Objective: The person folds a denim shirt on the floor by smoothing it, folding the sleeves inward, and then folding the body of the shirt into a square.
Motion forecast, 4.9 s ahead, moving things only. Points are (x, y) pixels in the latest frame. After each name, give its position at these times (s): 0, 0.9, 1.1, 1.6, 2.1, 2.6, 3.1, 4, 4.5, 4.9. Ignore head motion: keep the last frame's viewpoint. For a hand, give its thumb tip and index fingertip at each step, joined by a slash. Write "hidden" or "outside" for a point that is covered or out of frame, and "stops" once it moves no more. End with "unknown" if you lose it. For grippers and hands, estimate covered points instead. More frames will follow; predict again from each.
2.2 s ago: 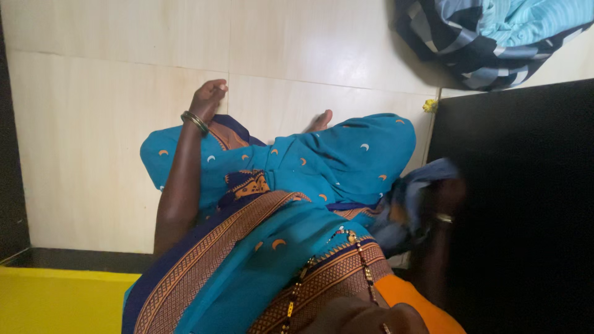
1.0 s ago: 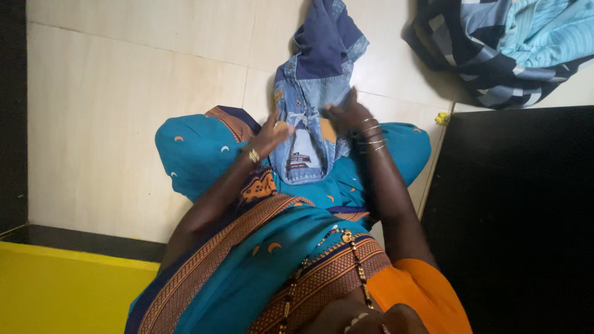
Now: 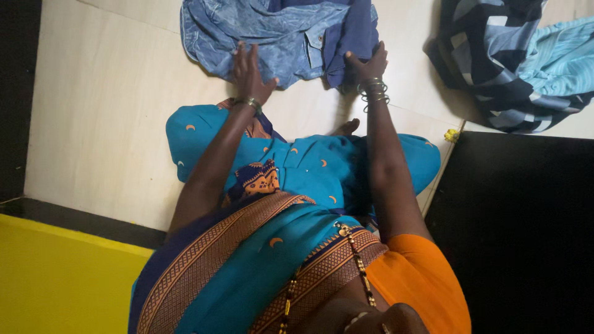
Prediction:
two-tone blue denim shirt: (283, 37) (287, 33) (298, 44) (297, 42) (296, 43) (302, 42) (299, 44) (286, 40) outside (326, 32)
left hand: (276, 80)/(252, 43) (232, 75)/(224, 41) (218, 53)/(217, 40) (185, 33)/(142, 36) (162, 31)/(160, 32) (188, 21)/(147, 19) (268, 37)/outside (329, 49)/(302, 36) outside (265, 25)/(285, 37)
right hand: (346, 54)/(385, 40) (397, 52)/(400, 46) (431, 51)/(444, 53) (322, 64)/(321, 51) (452, 38)/(465, 37) (365, 54)/(366, 47) (398, 36)/(403, 12) (380, 108)/(382, 79) (318, 117)/(325, 68) (291, 135)/(299, 104)

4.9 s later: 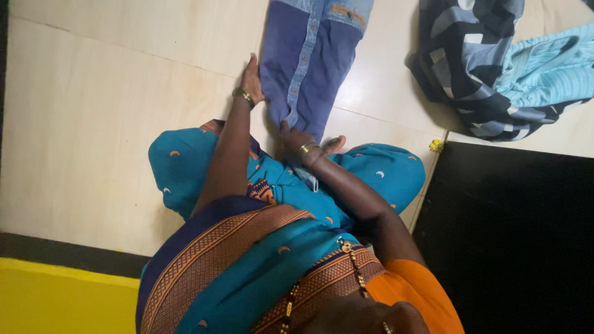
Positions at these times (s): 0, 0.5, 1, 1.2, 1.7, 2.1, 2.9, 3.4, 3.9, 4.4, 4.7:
two-tone blue denim shirt: (308, 60) (305, 61) (287, 51) (274, 56) (253, 86) (247, 83) stops
left hand: (252, 53)/(271, 64) (328, 149)/(319, 122) (244, 103)/(265, 92) (201, 88)/(225, 74) (208, 91)/(208, 82) (339, 63)/(340, 42) (339, 50)/(347, 48) (339, 85)/(346, 80) (335, 95)/(345, 88) stops
right hand: (278, 154)/(285, 124) (338, 78)/(341, 78) (340, 66)/(331, 50) (318, 86)/(317, 72) (367, 71)/(371, 64) (375, 66)/(391, 46) (383, 67)/(391, 57) (393, 67)/(395, 59) (360, 54)/(368, 62) (364, 64)/(362, 58) (374, 54)/(374, 45)

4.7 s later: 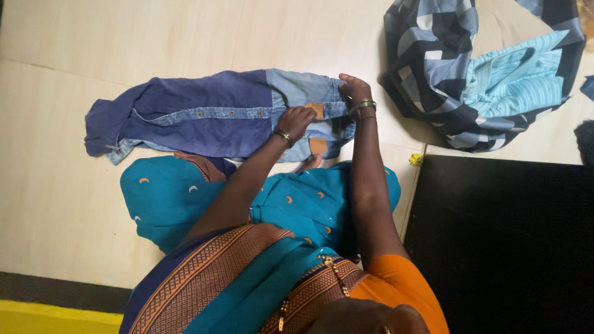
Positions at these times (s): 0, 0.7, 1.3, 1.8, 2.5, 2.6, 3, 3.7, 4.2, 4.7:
two-tone blue denim shirt: (221, 114) (221, 125) (223, 134) (227, 137) (223, 135) (224, 136) (227, 134) (253, 125) (247, 121) (254, 115)
left hand: (305, 121)/(313, 117) (299, 122)/(302, 107) (303, 130)/(311, 126) (289, 131)/(289, 109) (305, 120)/(309, 117) (305, 125)/(310, 120) (283, 166)/(275, 177) (226, 127)/(211, 118) (180, 123)/(173, 101) unknown
right hand: (341, 85)/(341, 76) (370, 111)/(371, 99) (323, 144)/(324, 141) (329, 144)/(328, 134) (321, 133)/(325, 120) (319, 133)/(318, 113) (321, 132)/(319, 124) (355, 129)/(351, 123) stops

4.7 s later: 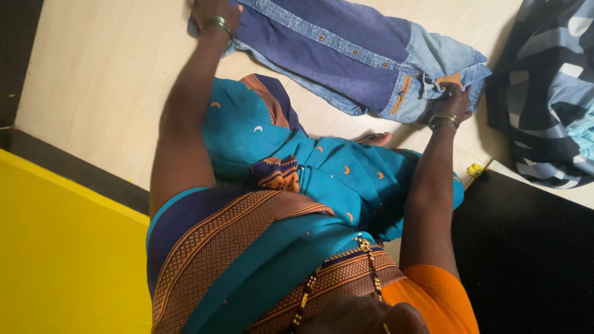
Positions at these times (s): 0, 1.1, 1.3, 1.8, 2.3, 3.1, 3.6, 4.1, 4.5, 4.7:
two-tone blue denim shirt: (336, 48) (333, 47) (342, 52) (339, 61) (346, 58) (397, 74) (402, 80) (400, 79) (389, 78) (370, 77)
right hand: (442, 97)/(441, 87) (447, 106)/(443, 94) (451, 102)/(452, 98) (322, 74)/(337, 47) (324, 72)/(336, 54) (395, 61)/(381, 44) (420, 85)/(407, 69) (397, 70)/(423, 59) (358, 64)/(373, 52) (343, 65)/(339, 52)

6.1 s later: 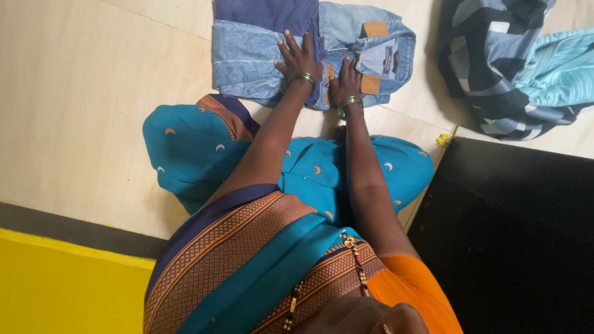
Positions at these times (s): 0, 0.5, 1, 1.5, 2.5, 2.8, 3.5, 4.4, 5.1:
two-tone blue denim shirt: (311, 54) (313, 60) (262, 57) (262, 63) (263, 52) (292, 60) (350, 5) (314, 53) (311, 46)
left hand: (319, 65)/(304, 35) (248, 22)/(247, 11) (50, 66)/(49, 66) (260, 87)/(252, 94) (233, 52)/(243, 46) (261, 72)/(272, 64) outside (279, 61)/(253, 47) (310, 44)/(281, 24)
right hand: (331, 76)/(349, 55) (331, 78)/(349, 57) (329, 78)/(346, 57) (330, 80)/(347, 60) (323, 76)/(337, 82) outside outside (338, 72)/(335, 87) (343, 56)/(333, 63)

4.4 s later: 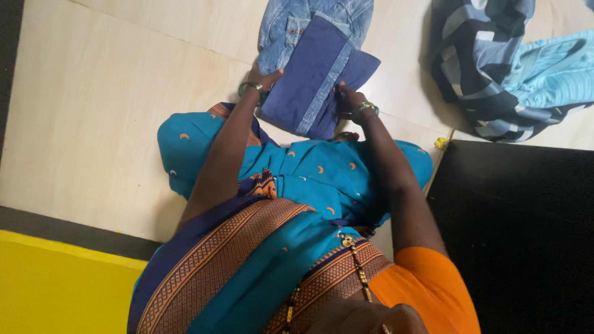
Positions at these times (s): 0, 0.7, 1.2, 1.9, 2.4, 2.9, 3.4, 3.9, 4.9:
two-tone blue denim shirt: (317, 63) (314, 56) (312, 55) (310, 57) (311, 52) (311, 52) (319, 22) (307, 35) (311, 66)
left hand: (283, 72)/(259, 59) (313, 56)/(285, 37) (313, 56)/(294, 32) (277, 33)/(267, 42) (249, 58)/(280, 50) (263, 75)/(293, 64) (268, 37)/(269, 43) (262, 37)/(257, 49) (289, 55)/(259, 50)
right hand: (341, 81)/(338, 96) (345, 65)/(335, 73) (342, 60)/(332, 62) (340, 47)/(343, 47) (352, 88)/(337, 67) (349, 82)/(330, 60) (358, 48)/(352, 51) (350, 33)/(354, 35) (336, 58)/(344, 70)

